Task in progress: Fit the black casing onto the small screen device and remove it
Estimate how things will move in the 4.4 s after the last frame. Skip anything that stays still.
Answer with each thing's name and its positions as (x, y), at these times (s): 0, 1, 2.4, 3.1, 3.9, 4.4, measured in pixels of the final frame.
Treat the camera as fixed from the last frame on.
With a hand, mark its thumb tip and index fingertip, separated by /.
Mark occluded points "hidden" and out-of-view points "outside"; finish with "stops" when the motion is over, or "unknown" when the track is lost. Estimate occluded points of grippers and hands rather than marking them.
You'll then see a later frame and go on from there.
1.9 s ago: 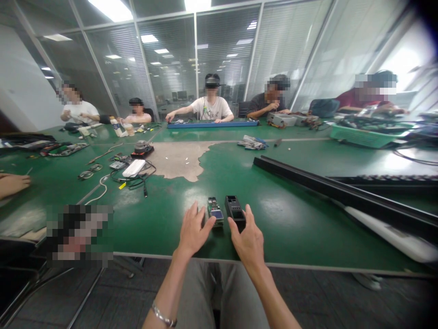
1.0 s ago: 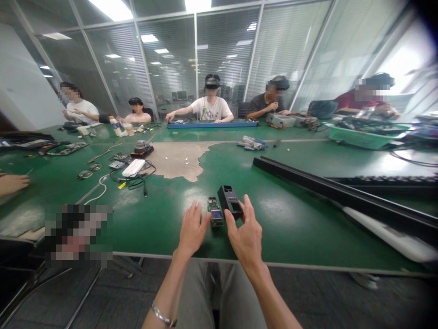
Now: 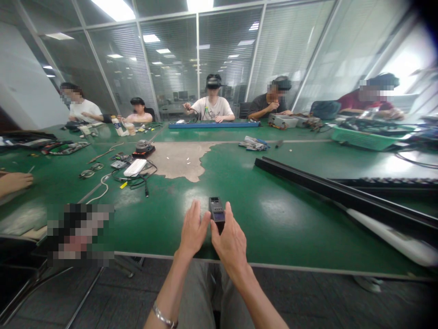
black plastic casing: (217, 211) (225, 199) (240, 211) (217, 206) (217, 211) (228, 199)
right hand: (214, 220)/(228, 202) (224, 209)/(243, 192) (238, 218)/(253, 204) (214, 213)/(227, 195) (213, 221)/(230, 203) (224, 208)/(245, 191)

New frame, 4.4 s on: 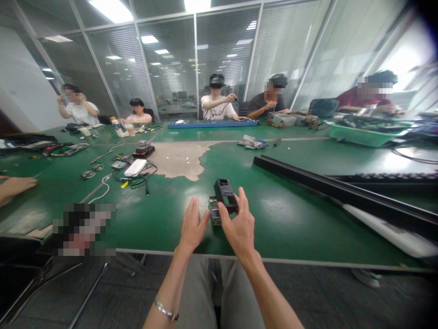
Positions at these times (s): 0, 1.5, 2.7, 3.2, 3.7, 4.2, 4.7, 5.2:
black plastic casing: (226, 196) (218, 202) (216, 210) (219, 201) (237, 208) (237, 208) (232, 204) (217, 203)
left hand: (207, 212)/(199, 199) (204, 210)/(195, 197) (206, 211)/(198, 198) (207, 211)/(199, 199) (214, 217)/(208, 206) (217, 219)/(211, 208) (213, 216)/(206, 204) (207, 211)/(199, 200)
right hand: (222, 204)/(242, 188) (215, 210)/(230, 191) (212, 218)/(229, 201) (217, 209)/(235, 192) (234, 216)/(251, 202) (233, 218)/(251, 203) (230, 212)/(249, 196) (215, 212)/(229, 193)

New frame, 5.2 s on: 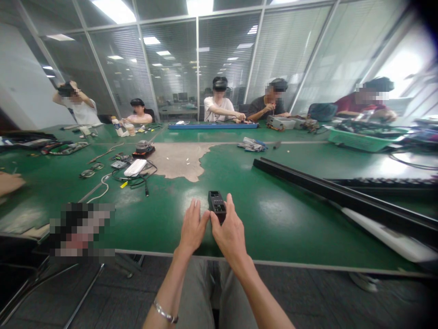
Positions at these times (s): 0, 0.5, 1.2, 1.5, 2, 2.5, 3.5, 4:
black plastic casing: (218, 205) (216, 211) (217, 211) (217, 209) (238, 208) (237, 211) (218, 205) (218, 209)
left hand: (207, 213)/(200, 201) (207, 212)/(199, 200) (208, 213)/(201, 201) (207, 213)/(200, 201) (212, 217)/(205, 205) (215, 218)/(211, 210) (206, 212)/(199, 201) (205, 212)/(199, 200)
right hand: (215, 213)/(230, 195) (215, 219)/(227, 201) (214, 224)/(228, 205) (215, 218)/(230, 200) (235, 218)/(249, 203) (233, 221)/(251, 205) (216, 213)/(232, 195) (215, 219)/(229, 201)

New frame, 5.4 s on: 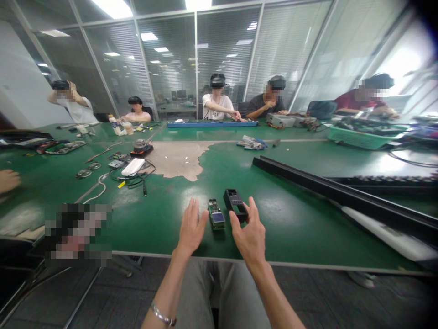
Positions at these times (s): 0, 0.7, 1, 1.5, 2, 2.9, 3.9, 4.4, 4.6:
black plastic casing: (235, 205) (236, 210) (236, 211) (219, 206) (217, 206) (216, 211) (236, 211) stops
right hand: (233, 212)/(252, 197) (231, 221)/(251, 205) (234, 220)/(250, 204) (217, 214)/(234, 195) (213, 215)/(229, 196) (214, 220)/(226, 204) (232, 220)/(249, 205) stops

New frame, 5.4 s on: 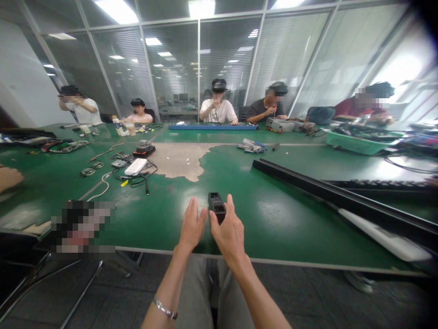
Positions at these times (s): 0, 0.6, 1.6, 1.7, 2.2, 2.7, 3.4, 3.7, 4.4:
black plastic casing: (217, 207) (217, 211) (238, 199) (238, 206) (236, 212) (235, 211) (218, 205) (217, 209) (217, 211)
right hand: (215, 212)/(231, 196) (215, 221)/(230, 205) (234, 210)/(257, 195) (235, 215)/(256, 200) (231, 222)/(252, 207) (234, 221)/(245, 208) (216, 214)/(229, 197) (215, 218)/(228, 201) (214, 220)/(228, 205)

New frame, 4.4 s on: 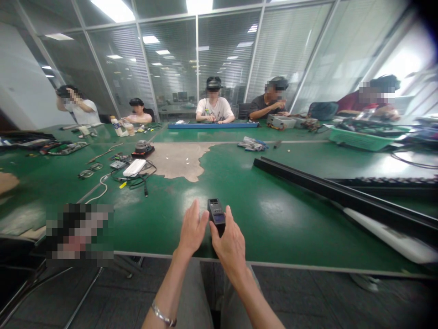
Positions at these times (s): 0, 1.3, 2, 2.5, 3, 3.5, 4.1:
black plastic casing: (216, 213) (235, 211) (235, 211) (228, 205) (217, 209) (216, 214) (215, 214)
right hand: (214, 222)/(228, 206) (231, 220)/(248, 207) (234, 222)/(246, 207) (229, 217)/(241, 202) (216, 218)/(226, 202) (215, 224)/(229, 207) (212, 221)/(227, 204)

